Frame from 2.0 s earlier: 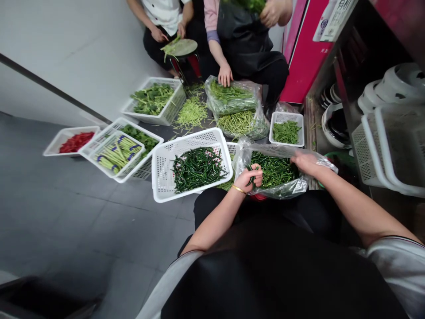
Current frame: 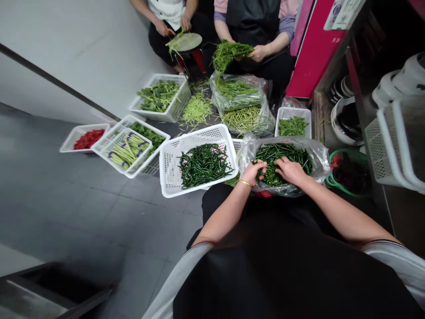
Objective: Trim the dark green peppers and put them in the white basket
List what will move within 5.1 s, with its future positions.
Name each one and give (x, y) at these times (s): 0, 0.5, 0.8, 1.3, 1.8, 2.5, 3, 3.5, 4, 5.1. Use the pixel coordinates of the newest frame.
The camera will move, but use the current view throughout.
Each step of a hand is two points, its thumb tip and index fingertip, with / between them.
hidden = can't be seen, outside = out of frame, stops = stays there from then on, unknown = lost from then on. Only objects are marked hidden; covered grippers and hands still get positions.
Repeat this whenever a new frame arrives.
bunch of dark green peppers: (258, 170) (263, 171) (264, 172) (262, 171) (263, 168) (264, 170) (265, 175) (266, 177) (269, 172) (263, 183)
left hand: (270, 162)/(264, 166) (275, 166)/(269, 166) (276, 165)/(271, 169) (274, 166)/(266, 169) (274, 164)/(273, 162) (277, 172)/(274, 167) (277, 173)/(274, 172) (278, 173)/(275, 172) (274, 175)/(273, 170) (273, 182)/(273, 182)
right hand: (276, 169)/(276, 167) (272, 167)/(272, 168) (270, 180)/(273, 185) (292, 153)/(293, 154) (280, 166)/(287, 171) (282, 160)/(280, 165) (276, 163)/(276, 165) (277, 162)/(278, 165) (271, 171)/(274, 171) (279, 165)/(279, 169)

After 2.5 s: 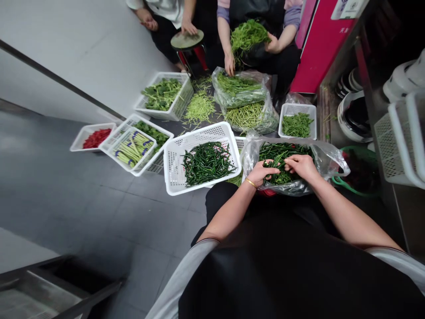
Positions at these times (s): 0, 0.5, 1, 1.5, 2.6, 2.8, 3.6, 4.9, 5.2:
bunch of dark green peppers: (268, 168) (268, 174) (270, 175) (273, 171) (267, 182) (264, 178) (261, 169) (263, 169) (265, 174)
left hand: (282, 170)/(278, 165) (282, 171)/(278, 171) (282, 172)/(279, 171) (279, 173)/(277, 168) (277, 181)/(277, 181) (272, 171)/(269, 172) (271, 162)/(265, 164) (272, 162)/(271, 160) (272, 166)/(270, 164)
right hand: (286, 158)/(284, 163) (280, 162)/(280, 164) (281, 161)/(282, 164) (275, 170)/(278, 169) (283, 163)/(284, 168) (302, 160)/(307, 160) (287, 174)/(292, 171) (287, 162)/(291, 165) (276, 180)/(280, 179)

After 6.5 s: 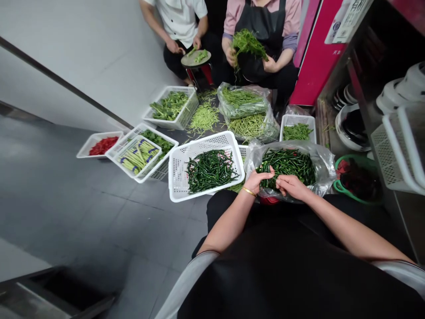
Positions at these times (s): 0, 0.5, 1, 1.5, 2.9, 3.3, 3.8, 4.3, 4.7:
bunch of dark green peppers: (265, 177) (264, 174) (260, 170) (264, 173) (267, 180) (272, 178) (258, 169) hidden hidden
left hand: (274, 175)/(273, 169) (270, 174)/(268, 170) (269, 172)/(270, 165) (273, 173)/(272, 166) (278, 178)/(278, 173) (285, 182)/(280, 175) (269, 172)/(262, 167) (231, 159)/(225, 152) (286, 175)/(284, 180)
right hand: (276, 180)/(279, 189) (276, 191)/(278, 200) (280, 169)/(279, 170) (293, 175)/(295, 174) (288, 177)/(294, 184) (282, 172)/(286, 177) (294, 172)/(295, 165) (292, 166)/(297, 165) (290, 178)/(289, 178)

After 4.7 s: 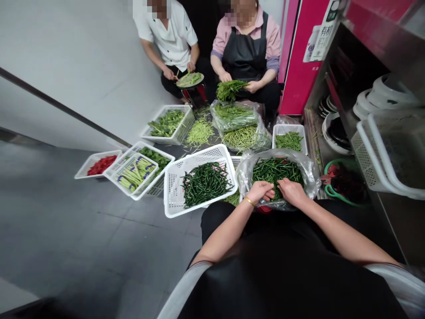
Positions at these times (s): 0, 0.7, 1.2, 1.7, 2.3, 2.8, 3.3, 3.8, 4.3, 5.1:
bunch of dark green peppers: (274, 189) (263, 177) (267, 185) (256, 184) (264, 182) (256, 183) (264, 189) (261, 192) (263, 194) (254, 184)
left hand: (275, 183)/(273, 188) (264, 172)/(266, 174) (273, 180)/(275, 185) (263, 178)/(262, 182) (273, 181)/(269, 185) (260, 177)/(259, 178) (272, 179)/(271, 184) (271, 186)/(269, 191) (270, 189)/(268, 192) (263, 176)/(260, 178)
right hand: (279, 186)/(279, 185) (276, 175)/(274, 178) (273, 171)/(273, 174) (277, 181)/(281, 186) (268, 176)/(272, 179) (268, 174)/(269, 168) (280, 180)/(279, 176) (268, 180)/(270, 185) (267, 179)/(273, 188) (270, 167)/(274, 170)

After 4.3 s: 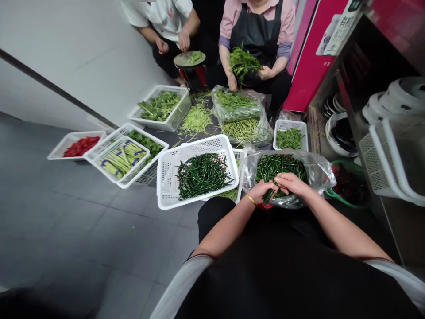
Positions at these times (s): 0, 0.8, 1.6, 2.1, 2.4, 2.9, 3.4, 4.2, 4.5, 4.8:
bunch of dark green peppers: (269, 192) (260, 181) (266, 189) (259, 179) (273, 178) (260, 182) (268, 183) (267, 188) (262, 186) (258, 183)
left hand: (277, 188)/(274, 190) (271, 173)/(266, 176) (278, 185)/(272, 189) (271, 175)/(266, 175) (285, 181)/(280, 182) (270, 176)/(267, 177) (281, 186)/(275, 188) (276, 178)/(272, 180) (270, 176)/(266, 177) (267, 174)/(264, 176)
right hand: (275, 177)/(279, 186) (275, 164)/(279, 168) (274, 176)/(276, 178) (279, 171)/(278, 170) (280, 171)/(280, 174) (274, 176)/(277, 178) (274, 178)/(279, 185) (275, 187)/(276, 190) (273, 175)/(274, 174) (281, 173)/(278, 171)

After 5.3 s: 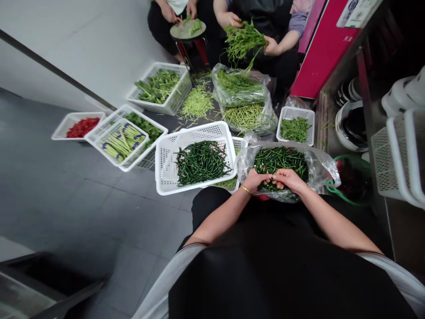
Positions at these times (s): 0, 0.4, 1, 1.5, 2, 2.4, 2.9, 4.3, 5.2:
left hand: (276, 175)/(268, 175) (272, 174)/(266, 173) (270, 171)/(265, 170) (277, 179)/(274, 174) (267, 166)/(265, 166) (271, 170)/(268, 170) (275, 173)/(274, 170) (273, 172)/(267, 169) (273, 180)/(270, 175)
right hand: (271, 176)/(275, 180) (271, 176)/(272, 180) (278, 152)/(279, 153) (277, 173)/(277, 181) (280, 155)/(282, 157) (290, 170)/(293, 170) (286, 172)/(287, 173) (275, 171)/(279, 177) (280, 169)/(283, 168)

